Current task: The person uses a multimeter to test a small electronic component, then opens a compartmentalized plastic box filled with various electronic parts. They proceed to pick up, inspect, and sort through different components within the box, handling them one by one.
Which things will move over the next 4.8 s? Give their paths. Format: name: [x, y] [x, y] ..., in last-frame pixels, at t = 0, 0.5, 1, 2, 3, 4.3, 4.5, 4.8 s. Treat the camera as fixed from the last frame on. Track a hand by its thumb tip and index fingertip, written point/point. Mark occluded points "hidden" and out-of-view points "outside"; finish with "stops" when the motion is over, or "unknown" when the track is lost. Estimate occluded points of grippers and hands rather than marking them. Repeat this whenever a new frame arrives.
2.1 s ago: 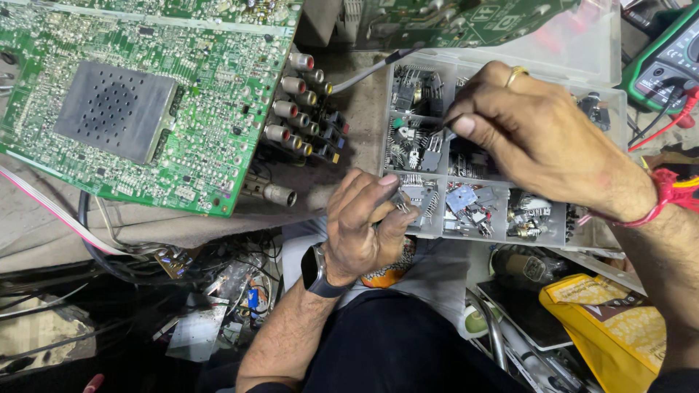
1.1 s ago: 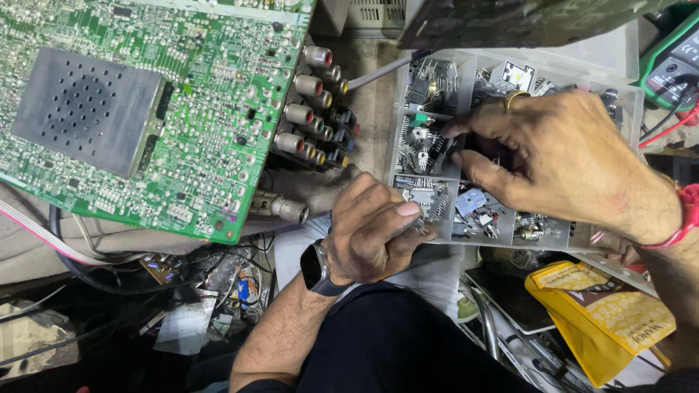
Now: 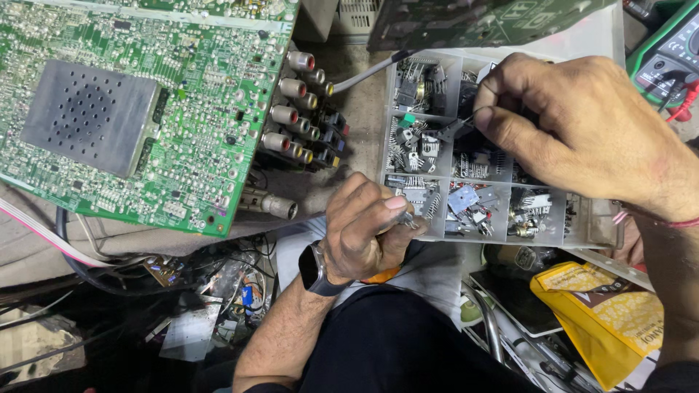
long black IC chip: hidden hidden hidden hidden hidden [429, 108] [464, 91] [470, 108]
right hand: [490, 126]/[496, 117] [437, 147]/[428, 116] [432, 157]/[434, 137] [420, 155]/[420, 131] [421, 155]/[416, 139] [450, 116]/[446, 112] [484, 98]/[473, 101] [494, 103]/[479, 107]

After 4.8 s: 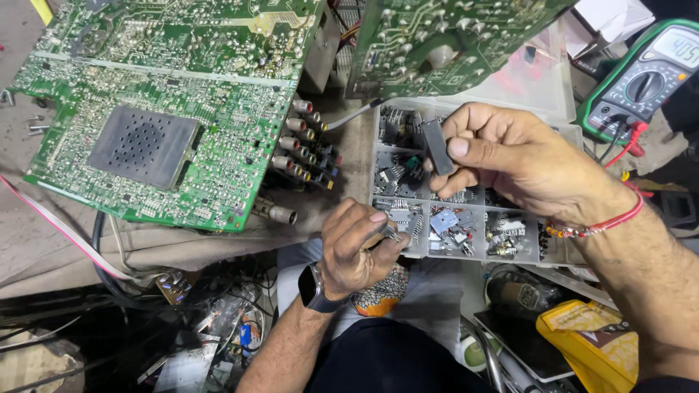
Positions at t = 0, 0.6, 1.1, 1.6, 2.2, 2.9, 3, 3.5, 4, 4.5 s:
small three-legged transistor: [390, 233] [381, 230] [340, 242] [382, 257] [389, 263] [393, 266] [395, 266] [395, 268] [397, 273] [399, 277]
long black IC chip: [438, 147] [496, 197] hidden hidden [518, 365] hidden hidden hidden hidden hidden
left hand: [410, 238]/[378, 217] [401, 231]/[375, 212] [362, 239]/[323, 219] [396, 259]/[373, 240] [410, 265]/[384, 246] [414, 270]/[381, 253] [414, 272]/[382, 254] [414, 274]/[384, 254] [416, 278]/[387, 259] [419, 277]/[390, 261]
right hand: [456, 143]/[446, 146] [525, 210]/[507, 209] [493, 257]/[493, 246] [487, 273]/[488, 257] [496, 373]/[482, 350] [459, 206]/[460, 191] [443, 205]/[445, 191] [416, 207]/[412, 189] [434, 201]/[434, 182] [430, 191]/[428, 179]

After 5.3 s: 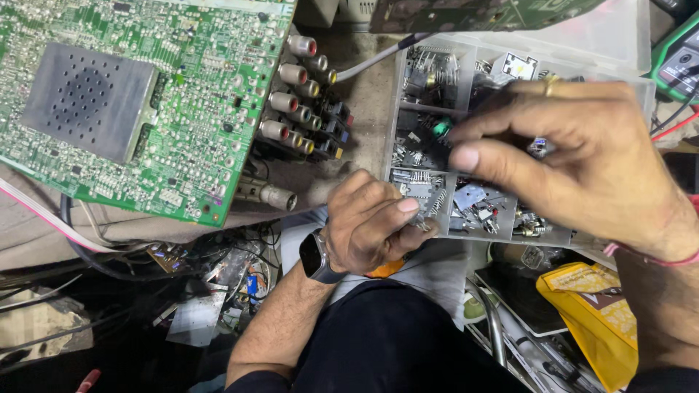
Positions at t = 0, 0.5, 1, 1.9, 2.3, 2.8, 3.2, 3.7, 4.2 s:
blue-grey square component: [469, 195] [469, 195] [469, 195] [482, 204] [480, 208] hidden hidden hidden hidden
left hand: [435, 230]/[409, 204] [400, 211]/[368, 211] [385, 216]/[373, 230] [398, 221]/[386, 231] [397, 219]/[388, 231] [384, 213]/[378, 226] [390, 215]/[387, 227] [395, 217]/[389, 228] [392, 208]/[390, 217]
right hand: [457, 163]/[453, 134] [438, 136]/[440, 115] [490, 165]/[489, 149] [497, 224]/[495, 189] [510, 221]/[516, 204] [454, 219]/[454, 196] [424, 212]/[441, 193] [436, 214]/[445, 190] [455, 184]/[456, 180]

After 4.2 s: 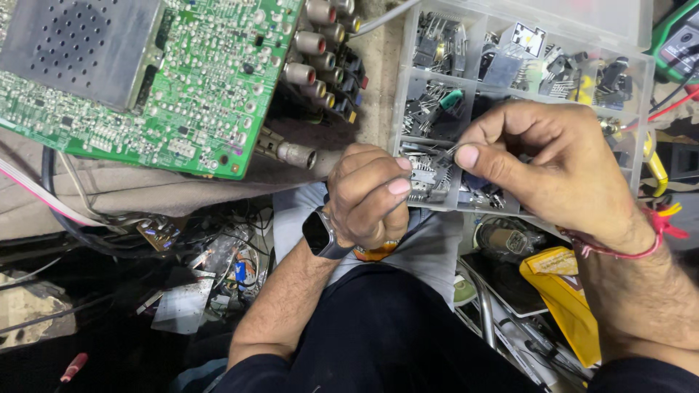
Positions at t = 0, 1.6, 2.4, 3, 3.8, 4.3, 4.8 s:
small dark transistor with metal leads: [443, 158] [444, 153] [451, 146] [447, 125] hidden hidden hidden
right hand: [466, 154]/[466, 150] [472, 144]/[465, 142] [476, 140]/[472, 140] [474, 124]/[478, 118] [459, 157]/[477, 156] [465, 169]/[483, 140] [443, 179]/[448, 168]

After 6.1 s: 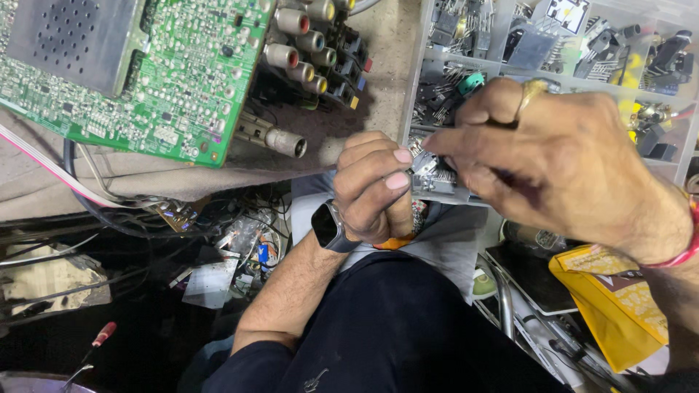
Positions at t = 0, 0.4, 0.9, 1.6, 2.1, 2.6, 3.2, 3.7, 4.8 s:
left hand: [408, 180]/[401, 180] [412, 183]/[398, 182] [398, 185]/[388, 191] [398, 187]/[386, 181] [403, 187]/[385, 179] [397, 187]/[380, 177] [399, 186]/[383, 177] [398, 184]/[380, 174] [403, 183]/[384, 170]
right hand: [472, 174]/[433, 144] [479, 187]/[447, 177] [450, 205]/[428, 182] [441, 198]/[428, 177] [455, 198]/[433, 173] [441, 185]/[447, 170] [455, 186]/[417, 159] [430, 189]/[411, 168] [466, 179]/[458, 175]

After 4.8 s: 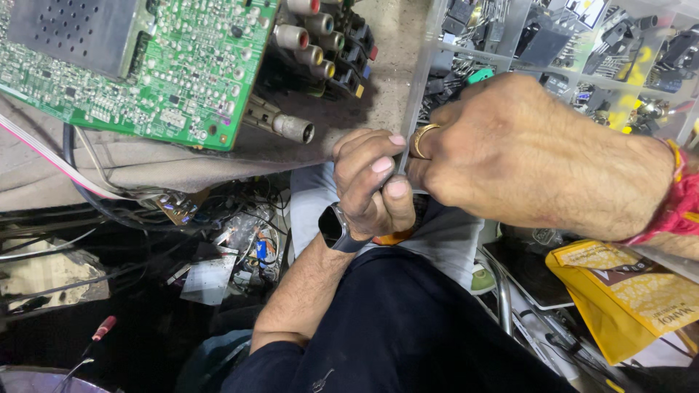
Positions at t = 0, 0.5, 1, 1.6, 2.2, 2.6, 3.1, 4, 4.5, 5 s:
clear plastic compartment box: [557, 90] [557, 90] [557, 90] [557, 90] [557, 90] [549, 94] [503, 108] [516, 103] [518, 101] [520, 99]
left hand: [402, 177]/[383, 164] [404, 179]/[381, 163] [406, 183]/[391, 159] [398, 180]/[382, 155] [407, 168]/[397, 145] [415, 160]/[404, 144] [504, 204]/[476, 150] [477, 185]/[518, 131] [478, 196]/[522, 125] [487, 220]/[519, 130]
right hand: [466, 173]/[458, 169] [501, 143]/[500, 131] [582, 168]/[598, 157] [575, 137]/[591, 126] [661, 179]/[678, 162] [672, 180]/[634, 179] [601, 214]/[577, 199] [638, 173]/[657, 161] [569, 167]/[564, 136] [565, 159]/[554, 137]

